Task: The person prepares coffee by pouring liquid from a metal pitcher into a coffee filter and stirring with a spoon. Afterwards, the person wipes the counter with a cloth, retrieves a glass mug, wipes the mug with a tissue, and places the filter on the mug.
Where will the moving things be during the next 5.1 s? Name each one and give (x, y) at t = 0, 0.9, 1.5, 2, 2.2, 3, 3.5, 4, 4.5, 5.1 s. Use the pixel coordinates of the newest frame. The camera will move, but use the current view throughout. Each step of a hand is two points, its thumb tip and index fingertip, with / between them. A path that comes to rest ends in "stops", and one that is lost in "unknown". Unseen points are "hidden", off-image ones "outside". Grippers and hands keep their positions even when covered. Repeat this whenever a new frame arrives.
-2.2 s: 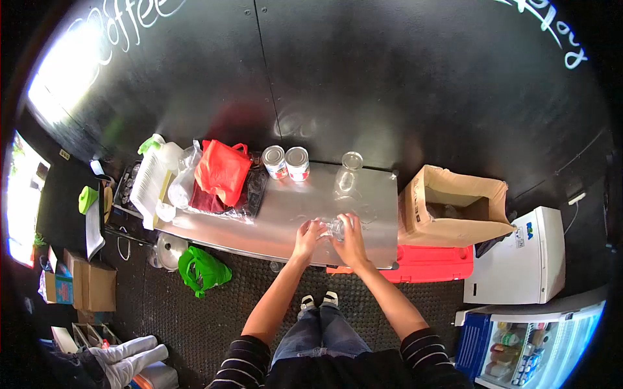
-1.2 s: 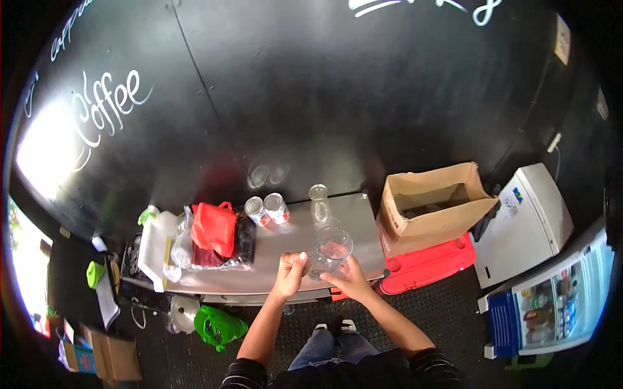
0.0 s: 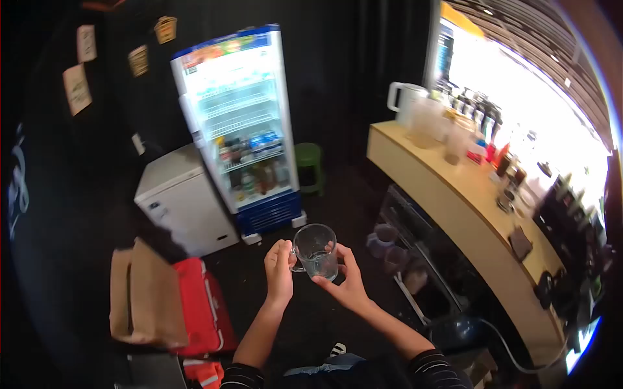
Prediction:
clear glass mug: (316, 252) (446, 170) (469, 165) (466, 163) (466, 163) (473, 161) (475, 150) (471, 157) (477, 159) (475, 164)
white tissue: hidden (487, 143) (495, 160) (480, 144) (474, 140) (478, 140) (484, 133) (491, 135) (496, 147) (492, 141)
left hand: (285, 240)/(285, 259) (439, 157)/(433, 162) (462, 155)/(458, 159) (459, 152)/(455, 158) (460, 152)/(456, 158) (465, 149)/(459, 155) (474, 146)/(467, 148) (472, 148)/(465, 150) (474, 147)/(469, 153) (473, 152)/(468, 158)
right hand: (313, 281)/(330, 245) (440, 190)/(459, 181) (488, 177)/(494, 172) (479, 159)/(476, 157) (471, 155)/(465, 152) (479, 154)/(475, 152) (480, 151)/(477, 147) (488, 163)/(482, 154) (498, 171)/(495, 163) (487, 165)/(486, 159)

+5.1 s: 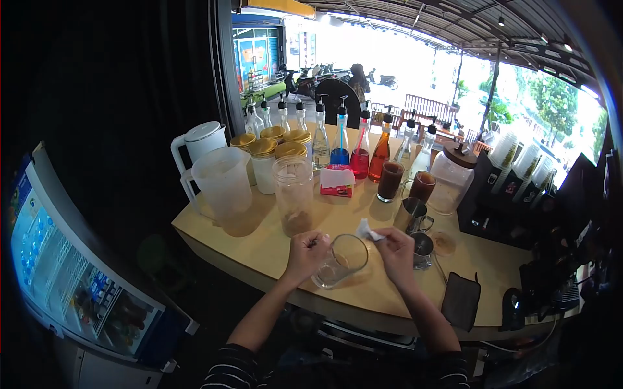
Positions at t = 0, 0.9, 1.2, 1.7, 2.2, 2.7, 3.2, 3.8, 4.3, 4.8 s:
clear glass mug: (341, 260) (342, 247) (334, 244) (349, 242) (348, 251) (338, 246) (345, 251) (346, 256) (342, 263) (339, 248)
white tissue: (368, 230) (348, 257) (361, 240) (364, 255) (386, 244) (360, 249) (362, 225) (356, 258) (360, 245) (359, 239)
left hand: (328, 236)/(322, 251) (339, 236)/(326, 247) (352, 245)/(338, 255) (349, 233)/(337, 242) (340, 232)/(325, 244) (318, 218)/(317, 236) (324, 223)/(329, 240) (333, 235)/(329, 254) (327, 229)/(325, 248) (331, 225)/(324, 241)
right hand: (366, 246)/(360, 234) (359, 261)/(346, 245) (368, 237)/(364, 230) (374, 249)/(373, 239) (392, 238)/(383, 230) (363, 255)/(353, 246) (367, 238)/(365, 223) (372, 266)/(363, 258) (369, 250)/(358, 242) (373, 262)/(355, 240)

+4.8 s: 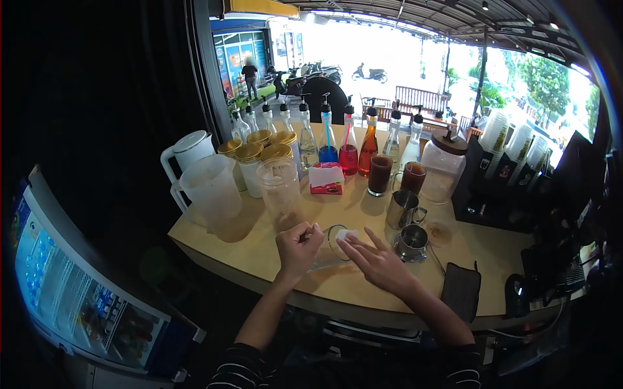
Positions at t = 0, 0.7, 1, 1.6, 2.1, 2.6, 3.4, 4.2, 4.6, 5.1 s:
clear glass mug: (330, 246) (339, 243) (341, 250) (326, 236) stops
white tissue: (346, 236) (356, 242) (341, 232) (359, 233) (336, 249) (330, 257) (302, 298) (289, 361) (304, 347) (367, 288)
left hand: (317, 224)/(311, 241) (344, 240)/(332, 247) (338, 234)/(328, 244) (301, 218)/(302, 233) (335, 249)/(324, 231) (307, 245)/(313, 240) (279, 276)/(288, 271) (262, 342)/(273, 337) (284, 349)/(270, 319) (345, 281)/(343, 272)
right hand: (363, 258)/(341, 238) (364, 243)/(361, 230) (357, 233)/(355, 214) (371, 227)/(370, 217) (338, 242)/(341, 230) (353, 244)/(350, 239) (325, 276)/(320, 269) (307, 362)/(315, 331) (332, 346)/(336, 316) (389, 289)/(392, 263)

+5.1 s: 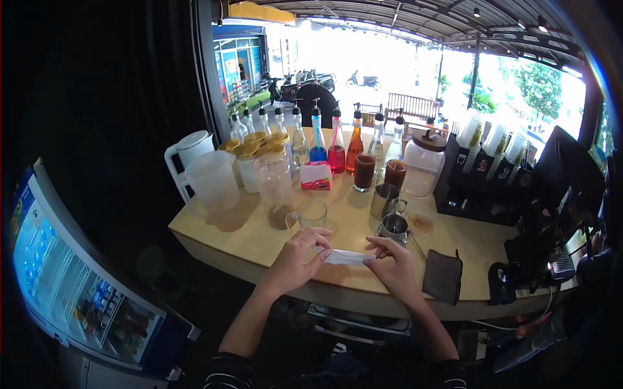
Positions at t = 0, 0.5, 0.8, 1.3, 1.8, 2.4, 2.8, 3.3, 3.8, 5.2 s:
clear glass mug: (311, 218) (311, 218) (311, 218) (311, 218) (311, 218) (311, 218) (311, 218) (311, 218) (311, 218) (328, 221)
white tissue: (348, 258) (379, 217) (368, 208) (364, 223) (371, 229) (417, 204) (408, 201) (417, 202) stops
metal coffee filter: (393, 229) (393, 229) (393, 229) (393, 229) (393, 229) (393, 229) (393, 229) (393, 229) (393, 229) (384, 216)
left hand: (328, 251)/(327, 245) (367, 200)/(360, 182) (364, 214)/(361, 201) (353, 210)/(356, 206) (370, 228)/(365, 221) (373, 216)/(365, 203) (370, 218)/(364, 203) (370, 216)/(364, 200) (352, 217)/(347, 196) (336, 235)/(309, 206)
right hand: (368, 261)/(370, 238) (382, 224)/(379, 223) (375, 209)/(372, 206) (376, 218)/(372, 218) (379, 228)/(379, 225) (424, 198)/(423, 199) (414, 204)/(415, 196) (416, 204)/(418, 200) (415, 197)/(415, 193) (385, 227)/(383, 193)

